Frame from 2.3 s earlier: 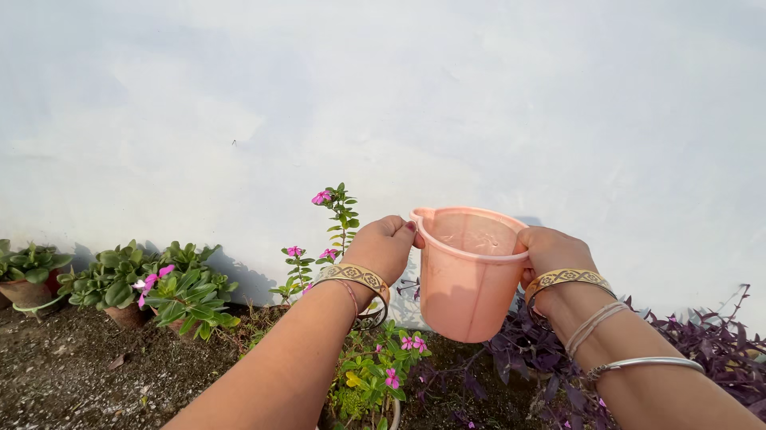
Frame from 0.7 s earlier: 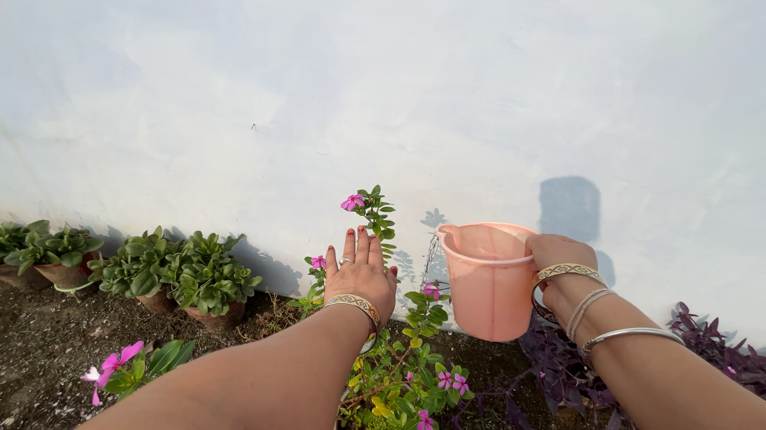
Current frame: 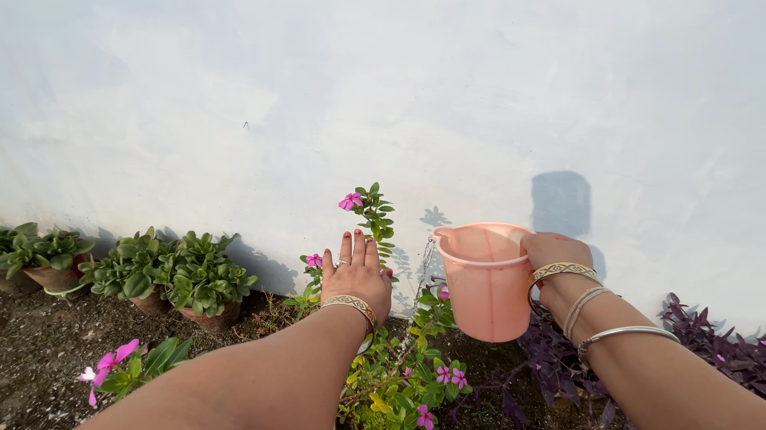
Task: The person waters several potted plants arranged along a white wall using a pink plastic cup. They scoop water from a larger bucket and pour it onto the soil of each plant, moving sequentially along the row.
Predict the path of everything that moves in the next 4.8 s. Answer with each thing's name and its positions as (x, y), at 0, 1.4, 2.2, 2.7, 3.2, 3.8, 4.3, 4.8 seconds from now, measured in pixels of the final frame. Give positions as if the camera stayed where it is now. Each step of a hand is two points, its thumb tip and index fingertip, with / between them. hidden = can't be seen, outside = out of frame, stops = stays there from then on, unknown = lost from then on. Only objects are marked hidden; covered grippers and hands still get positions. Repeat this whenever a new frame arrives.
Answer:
pink plastic cup: (486, 281) (454, 276) (411, 274) (401, 272) (423, 280) (460, 279) (472, 264) (456, 278)
left hand: (383, 271)/(367, 238) (348, 254)/(342, 224) (319, 244)/(323, 217) (323, 239)/(324, 214) (339, 243)/(338, 219) (378, 241)/(375, 219) (389, 236)/(388, 212) (350, 241)/(357, 216)
right hand: (531, 249)/(524, 243) (505, 251)/(510, 251) (458, 249)/(461, 248) (440, 250)/(445, 245) (460, 255)/(464, 253) (497, 255)/(499, 254) (517, 258)/(521, 251) (504, 272)/(510, 266)

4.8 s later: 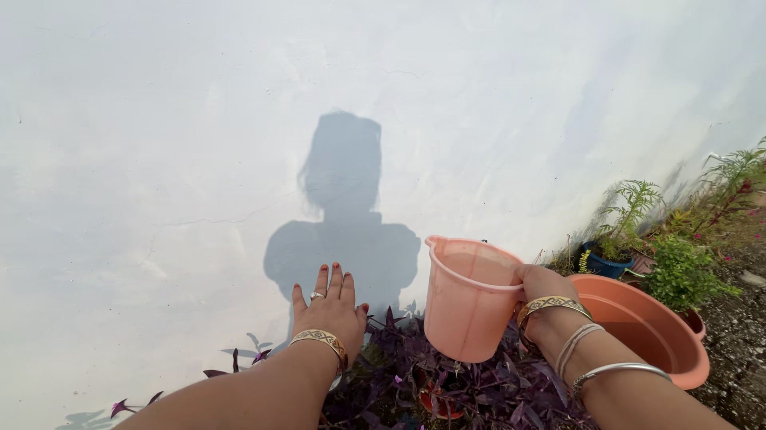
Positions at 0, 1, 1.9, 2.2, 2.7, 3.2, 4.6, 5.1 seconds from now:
pink plastic cup: (470, 299) (497, 318) (501, 299) (499, 301) (494, 299) (488, 293) (582, 356) (701, 372)
left hand: (359, 306)/(345, 275) (390, 301)/(377, 268) (414, 283)/(404, 259) (411, 285)/(402, 261) (413, 287)/(404, 264) (413, 286)/(404, 262) (528, 302)/(529, 319) (654, 323)/(640, 314)
right hand: (518, 277)/(514, 269) (543, 280)/(540, 274) (532, 268)/(529, 264) (526, 269)/(522, 264) (520, 266)/(514, 261) (514, 262)/(509, 257) (647, 346)/(648, 336) outside

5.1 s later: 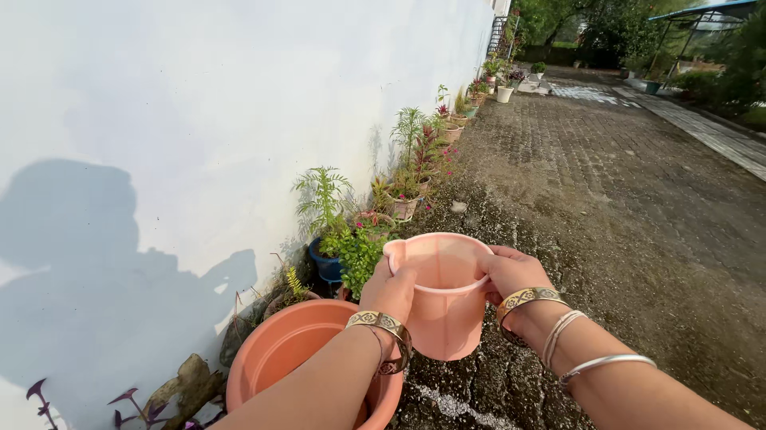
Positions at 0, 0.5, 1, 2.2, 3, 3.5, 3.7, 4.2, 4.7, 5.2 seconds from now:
pink plastic cup: (440, 294) (418, 250) (367, 209) (316, 187) (321, 190) (347, 209) (353, 215) (354, 213) (360, 211) (366, 213)
left hand: (405, 269)/(400, 264) (370, 213)/(375, 210) (325, 195)/(324, 194) (275, 189)/(260, 190) (280, 198)/(264, 199) (312, 216)/(290, 216) (309, 223)/(285, 223) (309, 227)/(284, 226) (308, 229)/(283, 229) (316, 226)/(292, 224)
right hand: (479, 270)/(470, 255) (436, 226)/(434, 225) (388, 182)/(380, 177) (320, 161)/(316, 164) (329, 166)/(324, 166) (358, 186)/(347, 184) (360, 191)/(350, 190) (357, 187)/(348, 188) (365, 184)/(355, 185) (370, 185)/(360, 186)

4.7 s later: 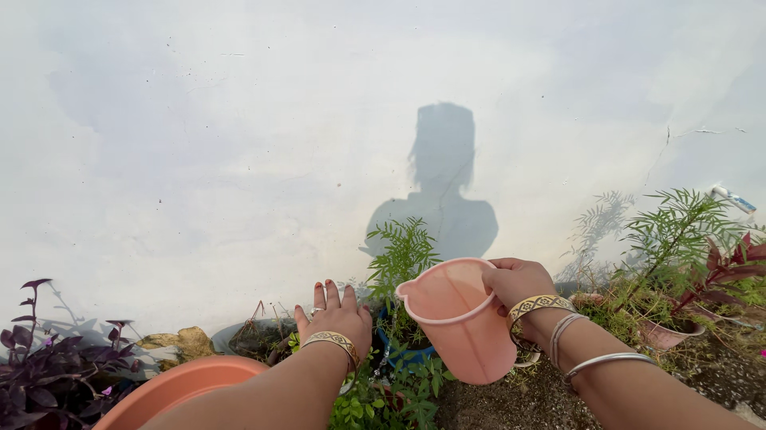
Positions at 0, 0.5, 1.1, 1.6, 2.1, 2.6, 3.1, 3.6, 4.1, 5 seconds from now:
pink plastic cup: (458, 319) (472, 325) (475, 327) (473, 324) (470, 330) (458, 318) (473, 252) (492, 206) (486, 194) (480, 197)
left hand: (359, 308)/(345, 287) (370, 310)/(356, 287) (376, 313)/(363, 290) (376, 318)/(367, 292) (378, 327)/(370, 299) (370, 307)/(363, 280) (385, 243)/(373, 224) (422, 204)/(407, 191) stops
right hand: (489, 282)/(477, 273) (500, 284)/(491, 276) (500, 286)/(492, 279) (498, 284)/(490, 277) (495, 289)/(487, 281) (493, 277)/(491, 265) (496, 217)/(493, 215) (505, 174)/(502, 175) (494, 160)/(495, 163) (487, 163)/(488, 169)

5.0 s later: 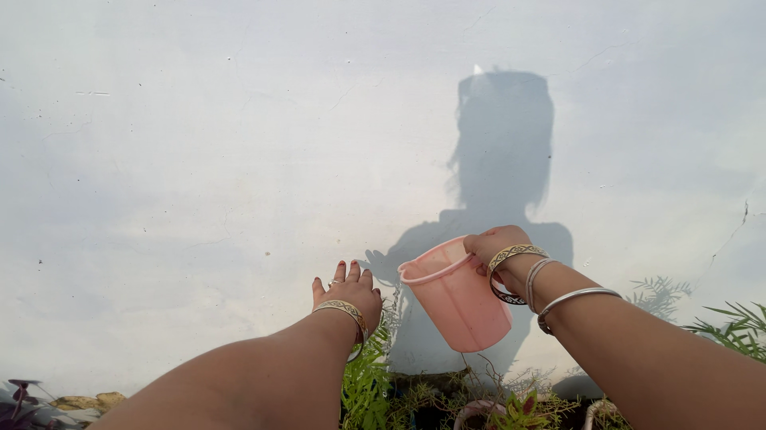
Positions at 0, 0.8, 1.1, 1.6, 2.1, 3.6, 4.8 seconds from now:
pink plastic cup: (457, 293) (459, 294) (450, 294) (454, 295) (490, 329) (458, 308) (492, 298)
left hand: (371, 292)/(364, 271) (365, 300)/(361, 281) (364, 307)/(361, 286) (378, 308)/(375, 284) (386, 312)/(386, 289) (376, 312)/(373, 288) (392, 311)/(388, 283)
right hand: (469, 246)/(472, 252) (474, 248)/(476, 256) (464, 247)/(468, 252) (486, 255)/(489, 258) (503, 280)/(507, 287) (467, 257)/(473, 265) (537, 259)/(549, 266)

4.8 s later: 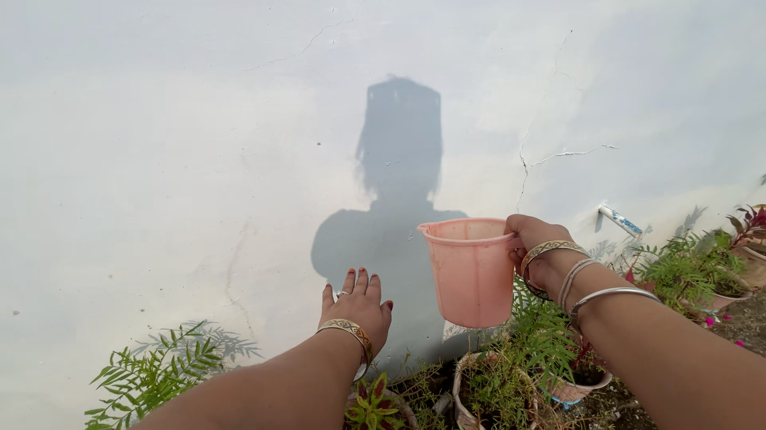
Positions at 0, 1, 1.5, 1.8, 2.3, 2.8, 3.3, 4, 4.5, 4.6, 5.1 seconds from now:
pink plastic cup: (473, 271) (628, 244) (608, 247) (608, 253) (611, 253) (615, 253) (607, 260) (626, 273) (634, 263) (635, 261) (642, 275)
left hand: (384, 302)/(371, 275) (503, 256)/(482, 238) (509, 264)/(488, 246) (509, 267)/(490, 249) (512, 272)/(494, 254) (512, 276)/(494, 258) (519, 274)/(500, 257) (554, 262)/(532, 243) (562, 262)/(538, 242) (561, 265)/(535, 244) (562, 278)/(539, 258)
right hand: (508, 228)/(520, 233) (638, 192)/(641, 198) (617, 201)/(616, 203) (613, 207)/(614, 211) (614, 207)/(617, 210) (618, 205)/(623, 208) (611, 212)/(614, 215) (648, 225)/(647, 231) (644, 223)/(640, 226) (641, 223)/(640, 225) (641, 236)/(640, 238)

